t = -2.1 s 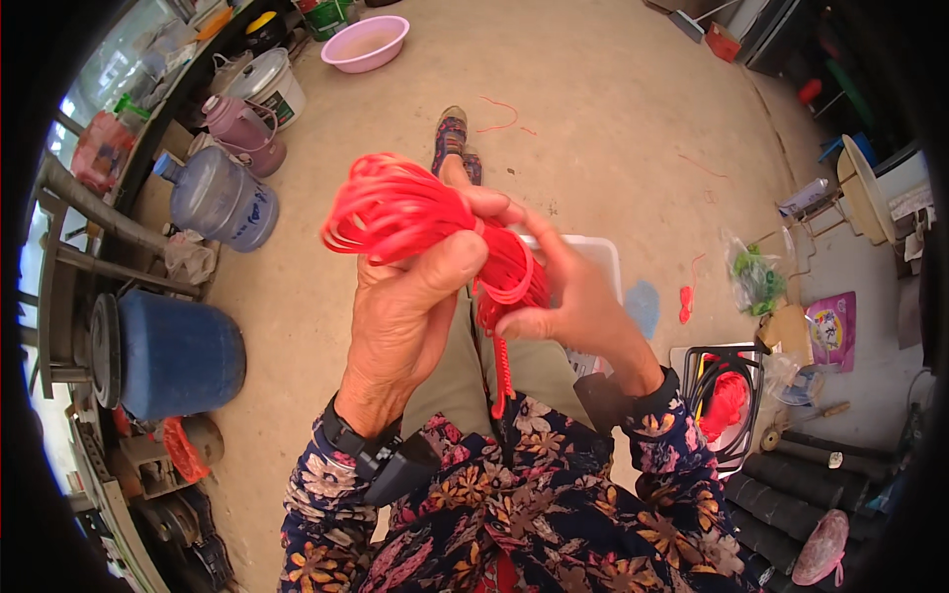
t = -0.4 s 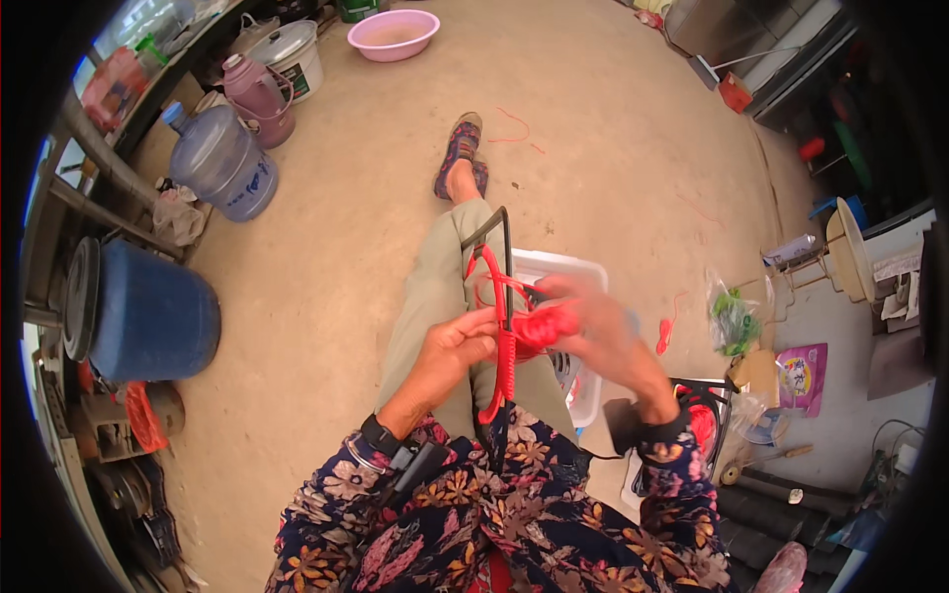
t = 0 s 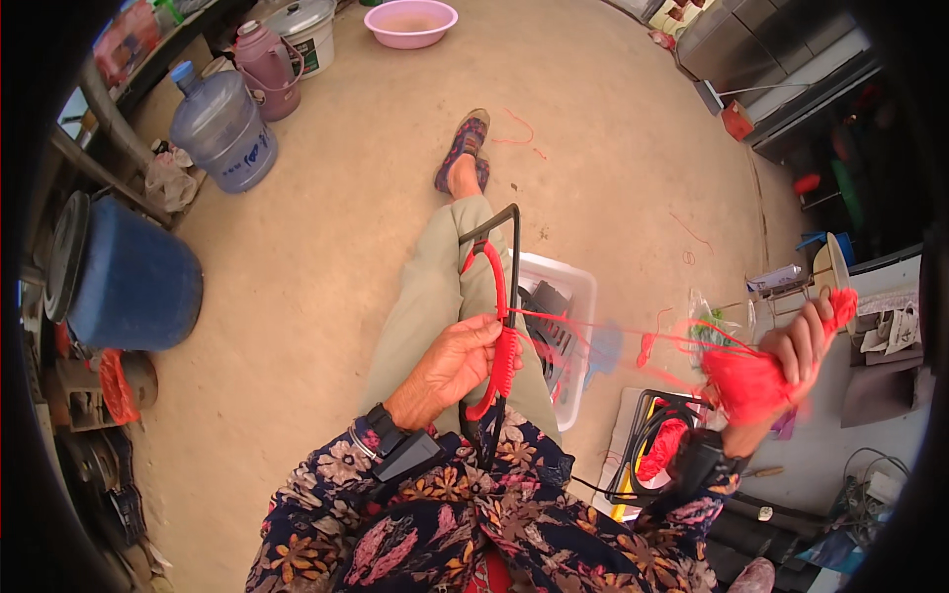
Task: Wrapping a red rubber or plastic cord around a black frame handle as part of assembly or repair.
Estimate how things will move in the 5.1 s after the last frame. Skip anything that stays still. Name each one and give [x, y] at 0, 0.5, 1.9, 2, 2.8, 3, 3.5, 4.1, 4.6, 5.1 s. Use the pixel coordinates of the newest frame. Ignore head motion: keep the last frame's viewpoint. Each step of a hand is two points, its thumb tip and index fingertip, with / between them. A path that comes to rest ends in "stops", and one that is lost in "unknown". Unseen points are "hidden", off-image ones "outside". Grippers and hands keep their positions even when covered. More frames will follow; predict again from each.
red cord bundle: [771, 363] [597, 374] [687, 360] [688, 356] [629, 363] [703, 303] [522, 366] [583, 346] [497, 340] [472, 304]
left hand: [496, 323]/[509, 325] [506, 335]/[519, 328] [517, 340]/[534, 321] [518, 341]/[535, 321] [522, 331]/[504, 278] [514, 314]/[512, 310] [460, 307]/[472, 318] [497, 269]/[510, 293] [465, 281]/[474, 299] [455, 299]/[459, 313]
right hand: [840, 321]/[830, 320] [596, 360]/[590, 333] [714, 355]/[711, 372] [724, 348]/[720, 365] [605, 408]/[639, 417] [705, 286]/[709, 307] [515, 381]/[514, 357] [578, 325]/[580, 327] [484, 357]/[489, 344] [483, 326]/[488, 300]

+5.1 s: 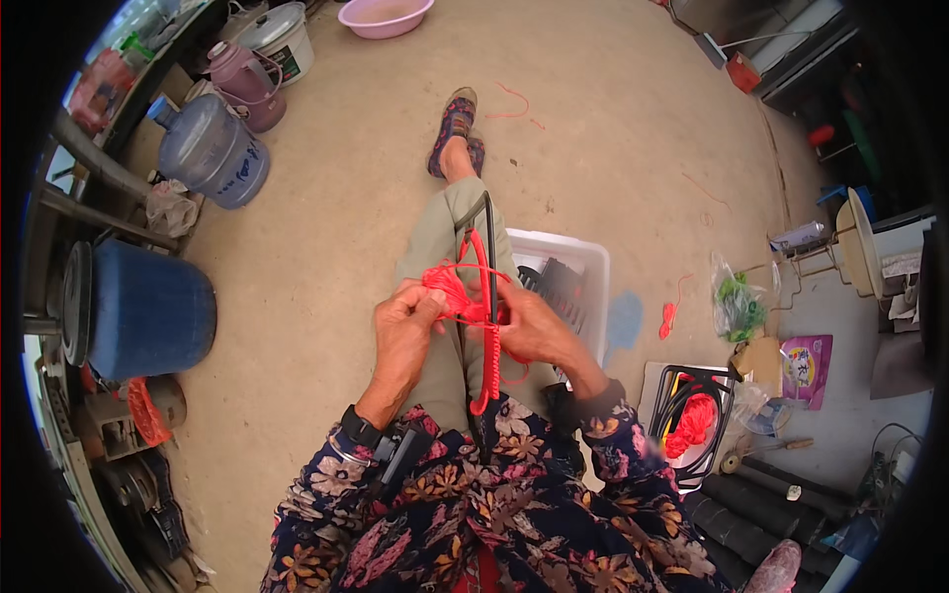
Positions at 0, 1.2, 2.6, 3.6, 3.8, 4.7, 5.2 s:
red cord bundle: [463, 299] [728, 336] [573, 343] [546, 350] [538, 349] [552, 344] [606, 344]
black frame with red-wrapped ring: [491, 326] [491, 326] [503, 334] [468, 337] [463, 339] [453, 336] [498, 330]
left hand: [443, 297]/[450, 310] [447, 316]/[463, 321] [495, 314]/[521, 317] [454, 324]/[479, 337] [451, 323]/[476, 335] [442, 331]/[468, 337] [490, 333]/[511, 339]
right hand: [476, 321]/[482, 292] [722, 305]/[721, 308] [575, 327]/[581, 341] [526, 355]/[519, 350] [518, 362]/[517, 357] [535, 370]/[525, 363] [572, 366]/[571, 338]

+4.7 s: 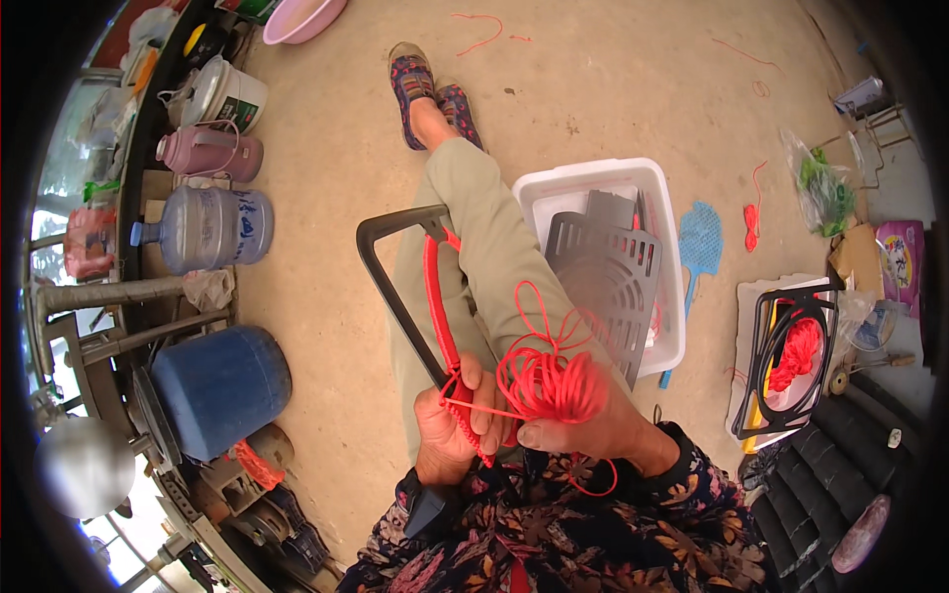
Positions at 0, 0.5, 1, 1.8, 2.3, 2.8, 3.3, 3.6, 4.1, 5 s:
red cord bundle: [558, 390] [640, 376] [663, 424] [655, 378] [652, 388] [693, 348] [570, 383] [558, 371] [604, 381] [355, 537]
black frame with red-wrapped ring: [451, 378] [500, 363] [533, 359] [555, 347] [544, 356] [528, 346] [483, 395] stops
left hand: [432, 381]/[465, 379] [478, 383]/[514, 375] [520, 385]/[565, 358] [507, 337]/[552, 349] [534, 365]/[554, 374] [488, 348]/[517, 343] [415, 402]/[433, 382] [420, 389]/[436, 367] [449, 401]/[465, 377] [334, 546]/[387, 525]
right hand: [533, 437]/[521, 425] [588, 421]/[587, 371] [654, 418]/[669, 450] [657, 345]/[673, 387] [645, 358]/[662, 392] [678, 307]/[669, 298] [530, 396]/[531, 329] [518, 381]/[523, 364] [559, 380]/[556, 349] [519, 379]/[506, 323]

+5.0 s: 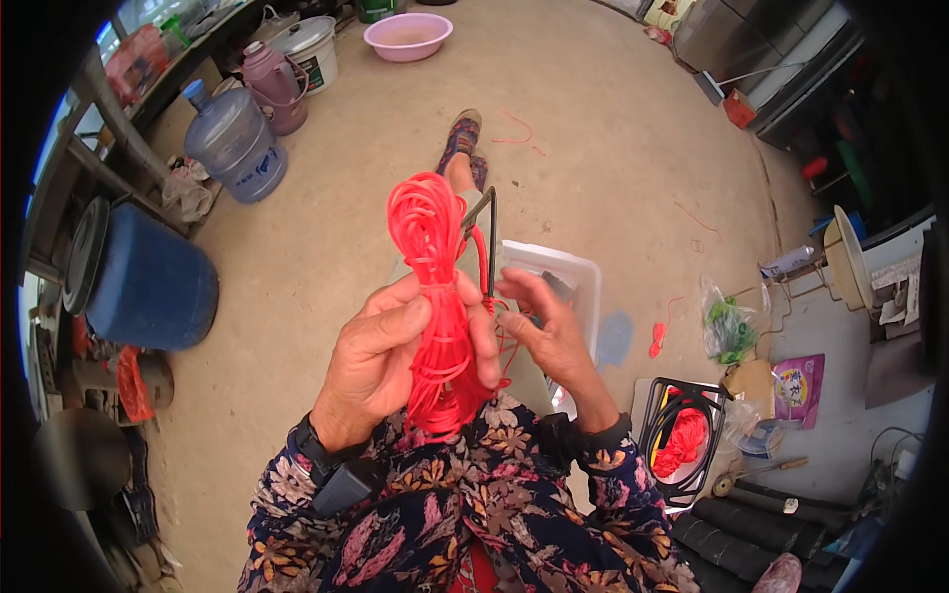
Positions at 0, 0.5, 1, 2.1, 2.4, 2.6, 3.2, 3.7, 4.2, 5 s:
red cord bundle: [437, 296] [397, 305] [416, 293] [312, 280] [389, 337] [250, 302] [218, 313] [421, 329] [489, 302] [801, 379]
left hand: [417, 296]/[468, 293] [390, 281]/[426, 288] [412, 288]/[456, 281] [285, 260]/[339, 242] [352, 364]/[386, 336] [203, 262]/[228, 246] [194, 299]/[207, 286] [455, 332]/[458, 316] [495, 314]/[502, 275] [483, 298]/[495, 295]
right hand: [510, 310]/[509, 277] [562, 294]/[540, 281] [537, 311]/[539, 277] [590, 409]/[565, 404] [629, 246]/[595, 285] [646, 249]/[593, 300] [640, 235]/[618, 252] [593, 256]/[576, 247] [509, 308]/[505, 303] [851, 332]/[841, 329]

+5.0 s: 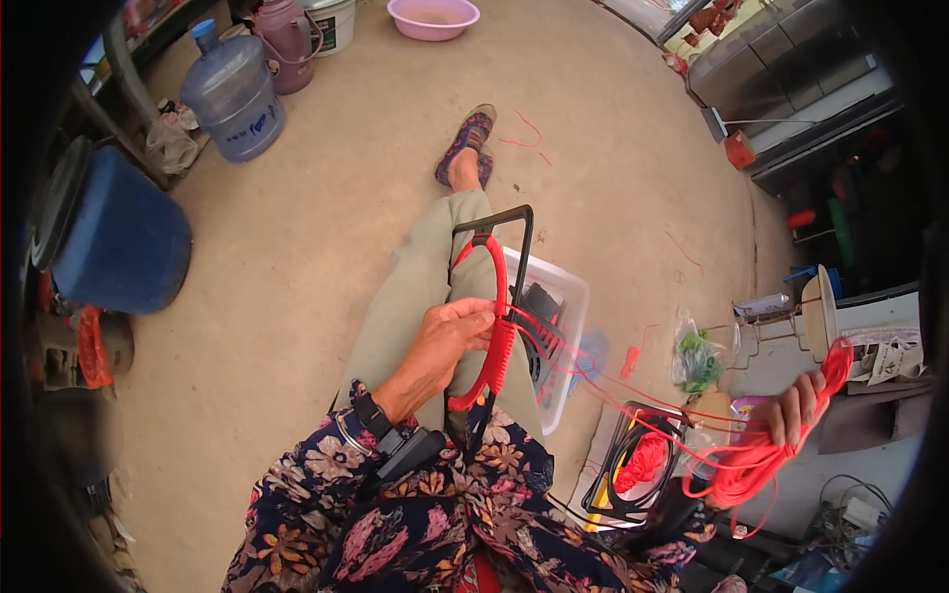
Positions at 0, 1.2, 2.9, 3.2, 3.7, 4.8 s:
red cord bundle: [778, 430] [603, 416] [566, 355] stops
left hand: [490, 314]/[500, 311] [487, 313]/[502, 310] [501, 335]/[519, 333] [501, 331]/[518, 335] [503, 335]/[522, 336] [495, 335]/[515, 327]
right hand: [827, 397]/[820, 395] [601, 412]/[602, 423] [555, 343]/[557, 358] stops

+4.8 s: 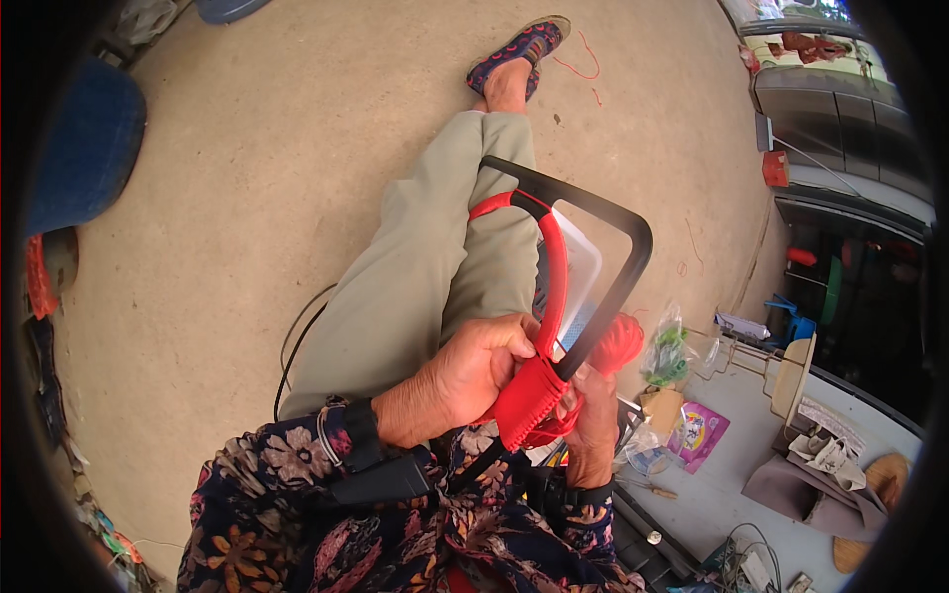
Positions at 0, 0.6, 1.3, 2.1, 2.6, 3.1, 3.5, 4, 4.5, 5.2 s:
red cord bundle: [592, 380] [612, 394] [616, 422] [585, 396] [541, 360] [510, 352] [477, 288] [460, 290] [446, 288] [431, 299]
black frame with red-wrapped ring: [532, 344] [539, 345] [538, 344] [527, 341] [465, 326] [415, 303] [405, 301] [395, 296] [397, 297] [402, 304]
left hand: [524, 347]/[550, 344] [531, 347]/[553, 345] [531, 348]/[545, 344] [521, 335]/[537, 334] [466, 350]/[462, 311] [416, 366]/[408, 299] [409, 375]/[401, 316] [402, 377]/[395, 303] [401, 372]/[396, 301] [407, 363]/[413, 311]
right hand: [581, 363]/[579, 379] [607, 387]/[603, 403] [621, 418]/[617, 429] [585, 384]/[586, 403] [522, 369]/[512, 380] [499, 384]/[473, 375] [461, 320]/[449, 302] [438, 331]/[430, 325] [435, 322]/[432, 296] [441, 322]/[458, 292]

